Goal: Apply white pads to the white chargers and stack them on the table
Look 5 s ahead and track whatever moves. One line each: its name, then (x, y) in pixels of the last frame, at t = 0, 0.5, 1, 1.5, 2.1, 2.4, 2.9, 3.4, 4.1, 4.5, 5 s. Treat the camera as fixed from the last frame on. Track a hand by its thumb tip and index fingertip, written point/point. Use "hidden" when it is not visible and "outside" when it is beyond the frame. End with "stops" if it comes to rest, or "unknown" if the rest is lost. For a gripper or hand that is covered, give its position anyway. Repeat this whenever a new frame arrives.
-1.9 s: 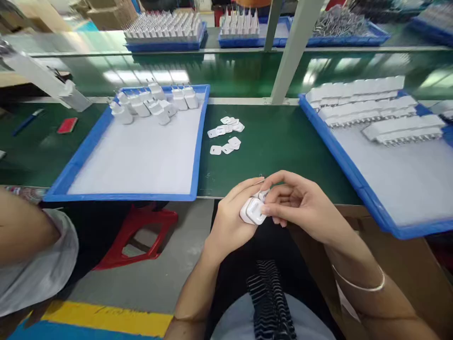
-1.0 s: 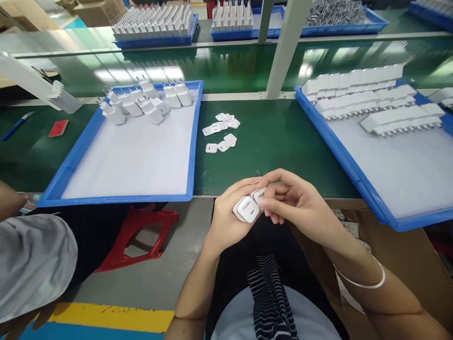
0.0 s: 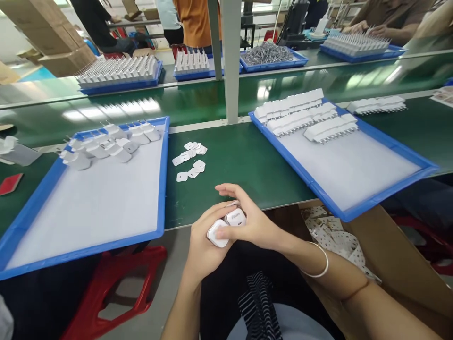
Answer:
pair of white chargers: (226, 227) (142, 218) (129, 198) (103, 184) (129, 202) stops
pair of white chargers: (314, 133) (314, 133) (314, 133) (314, 133) (313, 129) (328, 134) (246, 214) (234, 226) (240, 235) stops
white square pad: (218, 233) (127, 230) hidden hidden hidden hidden hidden hidden hidden hidden hidden
white square pad: hidden hidden hidden hidden (241, 181) (241, 184) (246, 190) (246, 204) (252, 229) (249, 228) (250, 226)
left hand: (240, 229)/(238, 210) (166, 217)/(159, 197) (117, 197)/(122, 201) (148, 183)/(148, 192) (256, 216)/(246, 185) (262, 225)/(245, 189) (264, 219)/(247, 191) (254, 236)/(244, 208) (246, 238)/(247, 211) stops
right hand: (216, 236)/(217, 191) (278, 203)/(271, 195) (287, 210)/(279, 206) (322, 134)/(327, 120) (306, 141)/(319, 126) (309, 152)/(324, 126) (249, 233)/(259, 201) (257, 211)/(249, 197) (255, 232)/(253, 219) (251, 230)/(247, 218) (251, 234)/(248, 207)

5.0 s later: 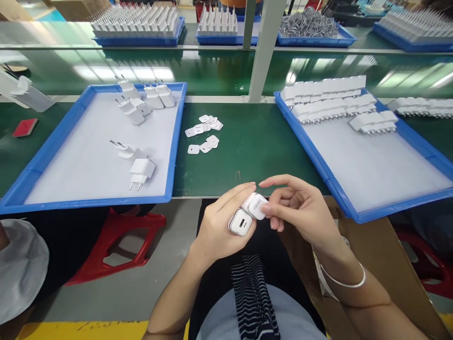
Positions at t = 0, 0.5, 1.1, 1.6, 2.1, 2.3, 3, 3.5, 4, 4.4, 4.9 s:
pair of white chargers: (247, 215) (246, 212) (225, 207) (212, 216) (211, 198) (213, 197) (229, 199) (237, 200) (235, 199) stops
white square pad: (258, 206) (256, 203) (232, 199) (219, 208) (217, 191) (220, 190) (236, 189) (241, 189) (239, 189) stops
white square pad: (213, 143) (213, 143) (213, 143) (219, 155) (228, 174) (237, 179) (272, 180) (236, 211) (232, 210) (229, 211) (227, 212)
white square pad: hidden hidden (207, 141) (210, 156) (214, 176) (221, 177) (227, 173) (227, 174) stops
left hand: (249, 217)/(261, 191) (252, 214)/(260, 192) (243, 216)/(238, 189) (228, 224)/(224, 198) (230, 207)/(224, 178) (232, 207)/(231, 182) (242, 201)/(235, 181) (246, 203)/(236, 178) (242, 201)/(234, 178) (241, 202)/(234, 178) (244, 203)/(237, 179)
right hand: (259, 213)/(260, 188) (255, 206)/(257, 189) (227, 156)/(222, 148) unknown

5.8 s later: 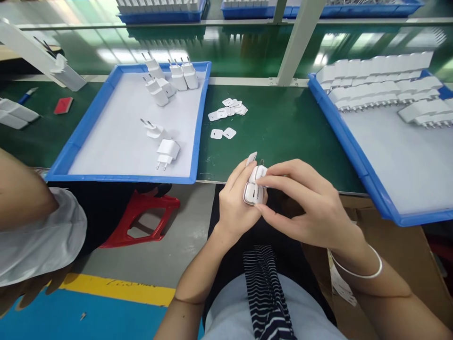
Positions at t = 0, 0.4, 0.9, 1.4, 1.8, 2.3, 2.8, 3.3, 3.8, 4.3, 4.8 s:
pair of white chargers: (255, 185) (255, 185) (257, 185) (258, 184) (258, 184) (258, 185) (255, 186) (244, 191) (246, 221) (247, 219) (246, 195)
white charger: hidden hidden hidden hidden (180, 136) (180, 136) (180, 136) (180, 136) (186, 138) (212, 124) (285, 135)
white square pad: (260, 173) (261, 172) (261, 171) (261, 170) (262, 169) (261, 172) (258, 174) (251, 183) (252, 214) (254, 212) (254, 187)
white square pad: (253, 194) (254, 194) (256, 193) (256, 193) (257, 191) (255, 192) (252, 195) (233, 199) (240, 228) (240, 225) (238, 202)
white square pad: (251, 158) (251, 158) (253, 158) (254, 157) (255, 156) (255, 158) (252, 160) (240, 164) (244, 195) (247, 193) (250, 167)
left hand: (263, 186)/(260, 166) (265, 187)/(261, 165) (267, 187)/(262, 165) (265, 184)/(264, 164) (265, 183)/(264, 163) (267, 188)/(263, 164) (262, 189)/(259, 164) (255, 193)/(249, 171) (250, 224)/(248, 199) (252, 221)/(253, 199) (260, 198)/(258, 179)
right hand: (264, 200)/(259, 187) (264, 199)/(260, 188) (261, 196)/(258, 189) (260, 195)/(258, 187) (263, 193)/(259, 189) (262, 195)/(257, 186) (256, 198)/(253, 188) (240, 192)/(231, 180) (192, 147)/(181, 128) (222, 124)/(219, 113) (282, 145)/(288, 136)

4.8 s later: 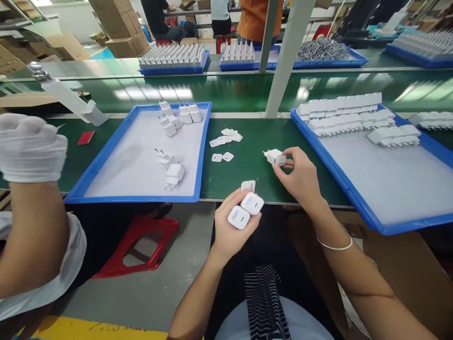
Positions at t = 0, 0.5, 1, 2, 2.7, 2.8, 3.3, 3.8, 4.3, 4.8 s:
pair of white chargers: (246, 211) (262, 203) (263, 204) (263, 200) (266, 203) (267, 202) (255, 197) (256, 199) (262, 206) (210, 171)
white square pad: (252, 203) (267, 196) (269, 195) (268, 193) (273, 199) (275, 198) (261, 191) (259, 196) (264, 202) hidden
white square pad: (239, 217) (252, 211) (255, 214) (256, 211) (256, 215) (258, 214) (246, 208) (244, 211) (249, 220) hidden
white square pad: (248, 186) (261, 176) (258, 175) (257, 172) (264, 175) (265, 175) (249, 172) (249, 173) (259, 179) hidden
left hand: (258, 214)/(255, 196) (271, 205)/(268, 182) (273, 205)/(266, 182) (266, 202)/(264, 179) (273, 207)/(270, 183) (268, 205)/(269, 183) (266, 200)/(257, 177) (267, 204)/(257, 179) (263, 208)/(263, 184) (202, 179)/(210, 164)
right hand: (274, 166)/(279, 159) (279, 216)/(293, 188) (257, 214)/(265, 179) (257, 209)/(259, 178) (251, 216)/(265, 184) (254, 209)/(265, 184) (261, 215)/(259, 177) (253, 213)/(259, 178) (258, 199)/(263, 196) (265, 190)/(250, 175)

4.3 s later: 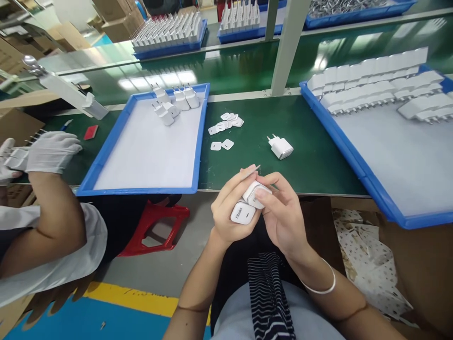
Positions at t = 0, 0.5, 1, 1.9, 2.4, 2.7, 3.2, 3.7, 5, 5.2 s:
pair of white chargers: (251, 203) (199, 163) (156, 158) (166, 162) stops
white charger: (281, 147) (281, 147) (278, 146) (303, 162) (298, 222) (307, 241) (319, 255) (315, 253) (304, 237) (303, 233)
white square pad: (253, 170) hidden hidden hidden (258, 142) stops
white square pad: hidden hidden hidden (306, 165) (297, 217) (303, 235) (316, 251) (309, 251) (294, 233) (292, 228)
left hand: (260, 200)/(257, 176) (195, 170)/(203, 153) (184, 159)/(184, 155) (273, 161)/(272, 145) (300, 232)/(303, 208) (304, 250)/(315, 236) (313, 264)/(326, 254) (304, 261)/(320, 253) (297, 246)/(319, 236) (296, 242)/(318, 232)
right hand: (252, 192)/(259, 188) (260, 181)/(247, 165) (271, 156)/(281, 141) (289, 171)/(300, 158) (279, 221)/(291, 201) (283, 232)/(292, 219) (289, 241)/(304, 232) (294, 241)/(300, 228) (288, 229)/(280, 216) (288, 226)/(279, 213)

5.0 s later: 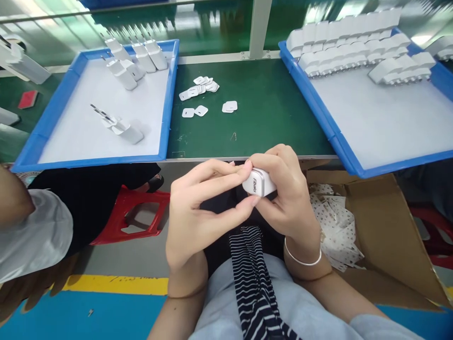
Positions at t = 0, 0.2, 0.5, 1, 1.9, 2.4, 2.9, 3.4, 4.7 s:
white charger: (261, 182) (262, 180) (259, 182) (253, 191) (248, 189) (246, 183) (241, 129) (250, 117) (233, 132)
white square pad: (254, 183) (253, 180) (251, 182) (240, 193) (237, 191) (236, 183) (232, 150) (229, 114) (236, 134)
left hand: (257, 195)/(270, 171) (256, 193)/(270, 169) (253, 194)/(261, 173) (244, 203)/(258, 165) (239, 205)/(254, 169) (238, 197)/(257, 164) (231, 137)/(252, 117) (229, 120)/(237, 95) (231, 143)/(237, 117)
right hand: (253, 186)/(243, 170) (254, 183)/(243, 169) (251, 185)/(243, 174) (246, 197)/(235, 187) (247, 197)/(235, 186) (244, 188)/(237, 179) (245, 138)/(236, 124) (238, 131)/(241, 114) (236, 147)/(246, 131)

